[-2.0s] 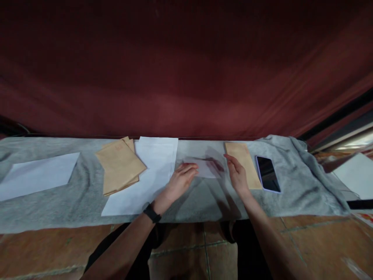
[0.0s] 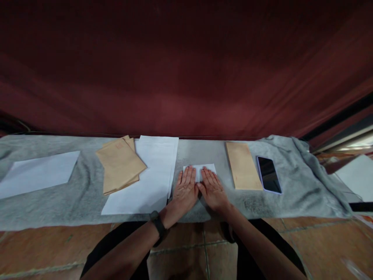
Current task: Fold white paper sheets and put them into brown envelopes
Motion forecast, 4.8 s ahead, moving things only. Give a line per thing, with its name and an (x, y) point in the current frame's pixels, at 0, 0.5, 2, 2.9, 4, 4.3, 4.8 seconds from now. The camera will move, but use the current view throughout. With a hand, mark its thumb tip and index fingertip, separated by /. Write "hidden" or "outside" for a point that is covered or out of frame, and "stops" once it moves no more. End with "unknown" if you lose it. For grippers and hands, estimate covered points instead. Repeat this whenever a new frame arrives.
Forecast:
left hand: (194, 184)/(195, 170) (190, 172)/(192, 167) (200, 175)/(196, 175) (190, 176)/(192, 174) (199, 180)/(194, 165) (196, 180)/(190, 165) (196, 180)/(194, 165)
right hand: (200, 185)/(200, 171) (203, 184)/(208, 170) (215, 168)/(216, 162) (197, 180)/(194, 169) (204, 179)/(206, 166) (207, 178)/(212, 165) (208, 177)/(211, 165)

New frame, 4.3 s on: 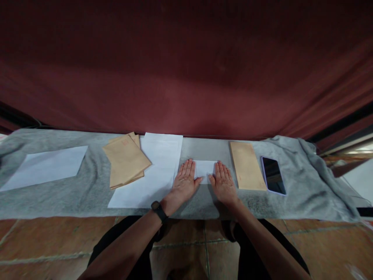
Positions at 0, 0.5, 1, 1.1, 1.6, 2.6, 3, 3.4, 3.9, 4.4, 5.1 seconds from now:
left hand: (200, 178)/(194, 163) (199, 178)/(197, 163) (200, 180)/(202, 167) (200, 180)/(199, 166) (201, 183)/(194, 167) (201, 185)/(197, 170) (203, 186)/(202, 172) (204, 186)/(201, 172) (204, 185)/(207, 171) (200, 181)/(198, 167) (198, 181)/(198, 167)
right hand: (211, 177)/(216, 164) (212, 175)/(215, 163) (201, 177)/(202, 165) (203, 177)/(204, 165) (207, 177)/(213, 164) (211, 175)/(218, 165) (219, 171)/(223, 160) (227, 167)/(231, 160) (201, 176)/(201, 165) (206, 176)/(209, 164) (207, 175)/(208, 164)

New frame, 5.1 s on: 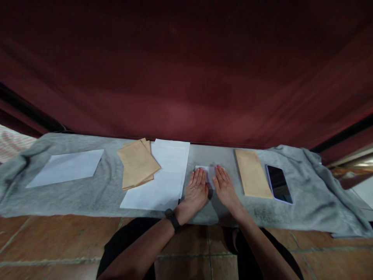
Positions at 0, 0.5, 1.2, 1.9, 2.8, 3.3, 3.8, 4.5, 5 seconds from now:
left hand: (205, 186)/(205, 172) (205, 183)/(203, 171) (205, 184)/(198, 170) (209, 191)/(212, 178) (209, 187)/(204, 172) (208, 184)/(200, 168) (209, 187)/(201, 169) (195, 179)/(195, 171) (155, 170)/(155, 169)
right hand: (214, 180)/(214, 170) (210, 181)/(212, 170) (218, 181)/(223, 169) (214, 183)/(214, 170) (215, 181)/(220, 169) (221, 181)/(225, 170) (216, 181)/(216, 170) stops

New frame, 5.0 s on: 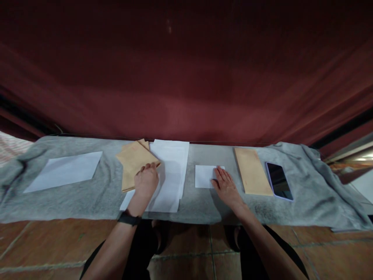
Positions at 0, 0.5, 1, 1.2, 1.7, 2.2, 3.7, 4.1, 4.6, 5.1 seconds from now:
folded white paper sheet: (210, 177) (224, 171) (224, 171) (224, 171) (224, 171) (224, 171) (220, 175) (215, 175) (220, 169) (222, 169)
brown envelope: (138, 161) (171, 170) (179, 168) (181, 171) (185, 175) (186, 176) (180, 174) (177, 174) stops
left hand: (154, 171)/(155, 170) (197, 175)/(199, 178) (205, 177)/(203, 162) (202, 190)/(199, 160) (199, 193)/(202, 162) (202, 192)/(206, 165) (188, 188)/(192, 161) (185, 188)/(188, 160) stops
right hand: (214, 181)/(214, 170) (196, 189)/(194, 174) (203, 181)/(198, 175) (205, 180)/(200, 178) (208, 179)/(207, 181) (212, 175)/(209, 174) (224, 168)/(222, 169) (219, 178)/(225, 176) (228, 173)/(229, 175) (229, 171)/(229, 174)

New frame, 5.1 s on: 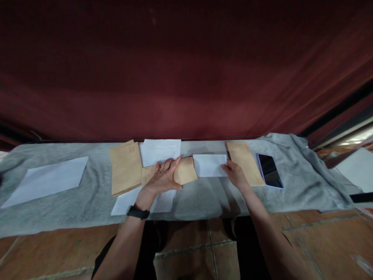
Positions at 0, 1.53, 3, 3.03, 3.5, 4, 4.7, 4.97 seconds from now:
brown envelope: (169, 173) (186, 172) (198, 158) (198, 158) (198, 155) (201, 157) (201, 163) (200, 164)
left hand: (180, 187)/(179, 158) (194, 187)/(198, 159) (205, 174)/(201, 170) (205, 174)/(201, 170) (210, 180)/(196, 166) (207, 179)/(189, 166) (196, 187)/(193, 171) (192, 188)/(193, 175)
right hand: (222, 166)/(222, 169) (209, 174)/(207, 174) (216, 167)/(213, 167) (216, 167)/(213, 167) (213, 169)/(211, 169) (212, 171)/(210, 172) (215, 177)/(215, 172) (214, 180)/(212, 173)

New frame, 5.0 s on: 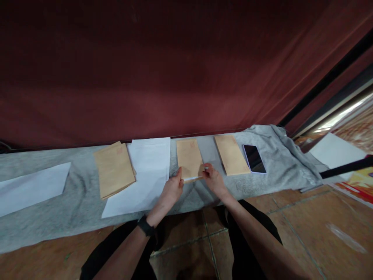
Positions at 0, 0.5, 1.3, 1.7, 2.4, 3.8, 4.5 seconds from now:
right hand: (204, 173)/(201, 167) (204, 174)/(201, 170) (201, 168)/(197, 168) (196, 159)/(192, 158) (188, 154)/(192, 145) (188, 163)/(186, 155) (181, 170)/(176, 161)

